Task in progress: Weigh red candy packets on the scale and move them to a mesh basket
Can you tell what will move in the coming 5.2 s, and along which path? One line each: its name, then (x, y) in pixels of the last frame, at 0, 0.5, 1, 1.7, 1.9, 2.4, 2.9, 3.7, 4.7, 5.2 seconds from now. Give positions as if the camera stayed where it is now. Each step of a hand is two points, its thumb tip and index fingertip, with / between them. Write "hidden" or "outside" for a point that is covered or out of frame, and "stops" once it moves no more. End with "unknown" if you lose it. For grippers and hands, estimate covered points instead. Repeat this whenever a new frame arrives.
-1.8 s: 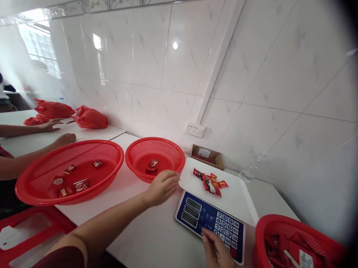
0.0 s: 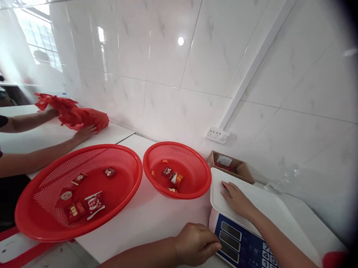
square red packet with gold emblem: hidden hidden hidden hidden hidden (285, 206) (251, 205) stops
left hand: (220, 247)/(222, 248) (206, 219)/(208, 211) (208, 209)/(203, 206) (206, 208)/(203, 208) (206, 207)/(202, 209) (205, 207)/(202, 209) (206, 208)/(202, 209) (207, 209)/(202, 210) stops
right hand: (224, 189)/(220, 182) (210, 174)/(209, 161) outside/(350, 258) outside outside (299, 219)/(295, 213) outside outside outside outside

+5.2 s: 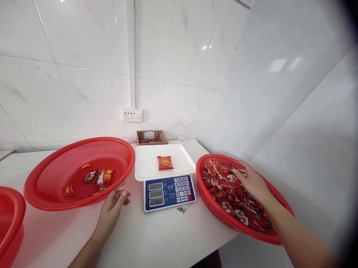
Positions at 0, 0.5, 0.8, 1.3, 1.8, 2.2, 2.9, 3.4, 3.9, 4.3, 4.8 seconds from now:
small red and white candy packet: hidden hidden hidden hidden (197, 163) (172, 167) stops
small red candy packet: hidden hidden (217, 183) (203, 174) (186, 163) (171, 154) (167, 160) stops
dark red candy packet with white logo: hidden hidden hidden hidden hidden hidden (185, 160) (174, 162) (172, 163) (170, 162) (167, 160)
left hand: (127, 191)/(128, 194) (127, 191)/(127, 187) (127, 192)/(127, 184) (129, 193)/(129, 184) (129, 194)/(129, 187) (127, 194)/(128, 187) (128, 194)/(130, 188) (129, 195)/(131, 189) (130, 195)/(131, 189) (131, 196)/(133, 190) (133, 197)/(135, 192)

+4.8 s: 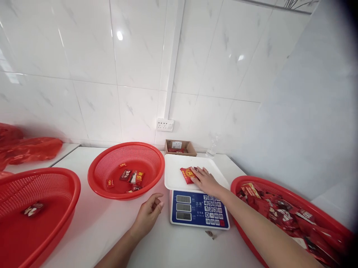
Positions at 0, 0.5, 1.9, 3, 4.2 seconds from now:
small red candy packet with yellow print: hidden hidden hidden (200, 171) (198, 179)
right hand: (190, 176)/(191, 167) (249, 188)/(243, 186) unknown

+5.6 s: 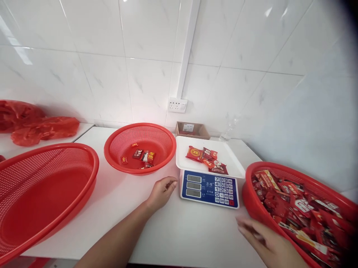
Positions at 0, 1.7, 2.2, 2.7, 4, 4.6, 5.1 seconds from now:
bunch of red candy packets: (145, 156) (145, 162) (80, 189) stops
large red mesh basket: (140, 148) (150, 152) (49, 208) stops
red mesh basket with white sticker: (44, 194) (44, 194) outside (116, 144) (150, 141) stops
square red packet with gold emblem: (195, 153) (195, 153) (195, 153) (195, 153) (199, 156) (173, 151) (152, 147)
left hand: (176, 182)/(178, 182) (148, 176)/(147, 166) (94, 190)/(76, 173) (102, 176)/(108, 162) (209, 166)/(208, 154) (181, 146)/(178, 138) (235, 174)/(227, 161)

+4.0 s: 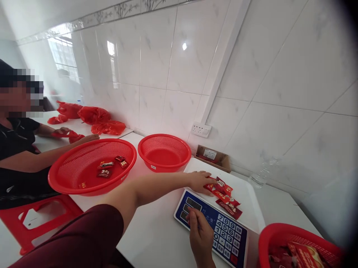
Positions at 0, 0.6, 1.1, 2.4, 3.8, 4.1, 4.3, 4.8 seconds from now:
square red packet with gold emblem: (210, 184) (182, 168) (166, 159) stops
long dark red snack packet: (230, 207) (230, 207) (237, 205) hidden hidden hidden hidden hidden
left hand: (213, 195)/(217, 182) (190, 164)/(190, 157) (243, 218)/(241, 201) (172, 148)/(171, 142) (178, 188)/(180, 191) stops
right hand: (191, 213)/(186, 210) (190, 213)/(183, 210) (191, 214)/(184, 212) (189, 213)/(184, 210) outside outside outside outside

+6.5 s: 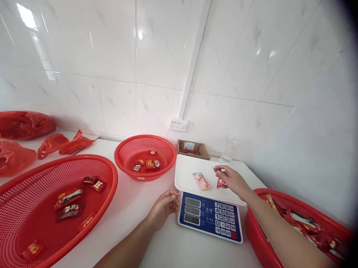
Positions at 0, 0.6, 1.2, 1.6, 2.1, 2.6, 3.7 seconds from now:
dark red candy packet with white lettering: (222, 183) (209, 180) (208, 179) (211, 177) (199, 218) (216, 234) (215, 240)
red candy packet with white spots: (219, 170) (224, 175) (226, 179) (228, 183) (230, 188) stops
left hand: (176, 196)/(178, 196) (176, 196)/(177, 197) (175, 196)/(177, 196) (176, 195)/(178, 197) (202, 212)/(201, 219) (214, 222)/(212, 236) (228, 237)/(220, 252)
right hand: (217, 172)/(214, 169) (221, 174)/(217, 167) (211, 180)/(214, 177) (210, 178)/(211, 178) (200, 224)/(198, 218) (212, 234)/(209, 244) (222, 241)/(208, 249)

